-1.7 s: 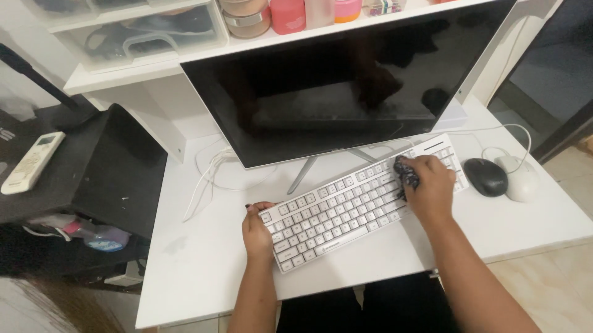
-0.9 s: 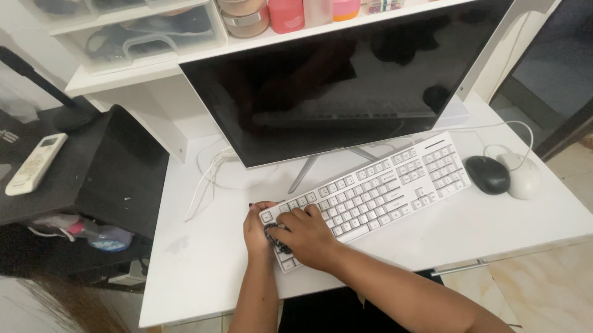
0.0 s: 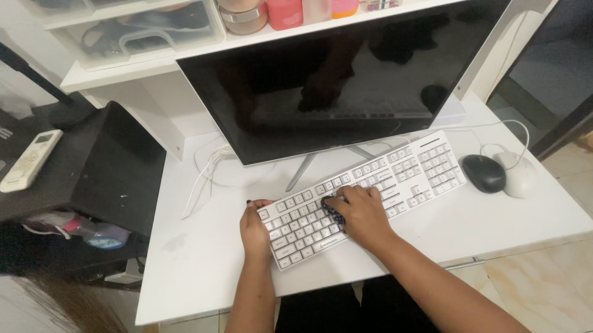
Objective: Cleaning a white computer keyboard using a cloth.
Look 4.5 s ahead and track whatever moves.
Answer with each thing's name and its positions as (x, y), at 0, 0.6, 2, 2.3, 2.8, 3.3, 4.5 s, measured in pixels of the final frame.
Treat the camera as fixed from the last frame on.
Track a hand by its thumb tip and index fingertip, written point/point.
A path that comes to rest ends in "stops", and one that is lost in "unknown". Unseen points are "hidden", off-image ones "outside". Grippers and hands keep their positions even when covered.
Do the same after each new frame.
white computer keyboard: (362, 200) (362, 198) (362, 201) (359, 202) (357, 215) (352, 208) (354, 199)
dark patterned cloth: (332, 209) (368, 195) (469, 178) (466, 183) (458, 184) (482, 180) (480, 152)
left hand: (250, 203)/(273, 202) (249, 203)/(272, 202) (234, 201)/(251, 195) (230, 202)/(246, 201) (228, 200)/(245, 193) (206, 214)/(224, 224) (237, 227)/(251, 213)
right hand: (337, 209)/(328, 204) (376, 208)/(364, 186) (484, 166)/(482, 157) (475, 172)/(471, 160) (463, 173)/(460, 163) (491, 168)/(475, 162) (500, 137)/(490, 139)

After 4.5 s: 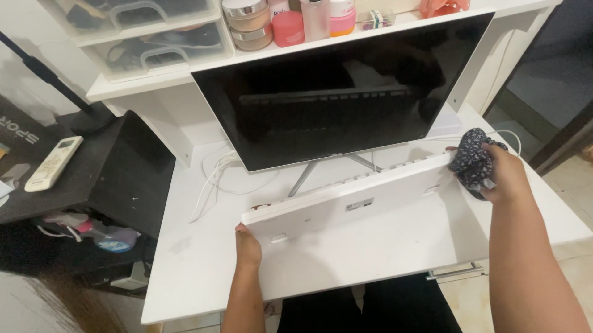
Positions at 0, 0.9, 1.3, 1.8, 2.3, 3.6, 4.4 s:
white computer keyboard: (354, 203) (361, 198) (360, 194) (364, 200) stops
dark patterned cloth: (473, 161) (295, 226) (327, 209) (290, 235) (300, 234) (390, 182) (389, 187)
left hand: (243, 227)/(257, 215) (260, 230)/(267, 237) (259, 235)/(270, 236) (261, 240)/(269, 225) (261, 244)/(269, 227) (256, 239)/(266, 227) (258, 237)/(270, 228)
right hand: (491, 146)/(483, 149) (299, 229)/(292, 216) (322, 215)/(325, 201) (295, 242)/(286, 223) (293, 244)/(295, 220) (387, 187)/(390, 173) (384, 191)/(389, 177)

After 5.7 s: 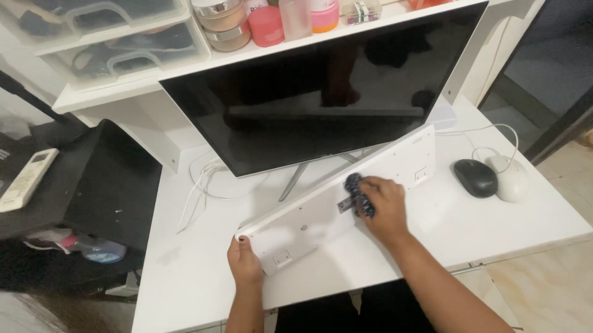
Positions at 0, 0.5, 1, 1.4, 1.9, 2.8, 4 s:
dark patterned cloth: (358, 194) (354, 191) (270, 253) (326, 214) (342, 214) (421, 159) (427, 158)
left hand: (240, 237)/(251, 228) (242, 226)/(254, 223) (243, 224)/(262, 222) (243, 225)/(259, 218) (243, 225)/(258, 220) (242, 226)/(255, 225) (235, 229)/(252, 230)
right hand: (354, 196)/(357, 182) (355, 195)/(355, 180) (273, 254)/(267, 250) (328, 215)/(321, 209) (342, 216)/(336, 210) (425, 170)/(431, 146) (430, 174)/(437, 150)

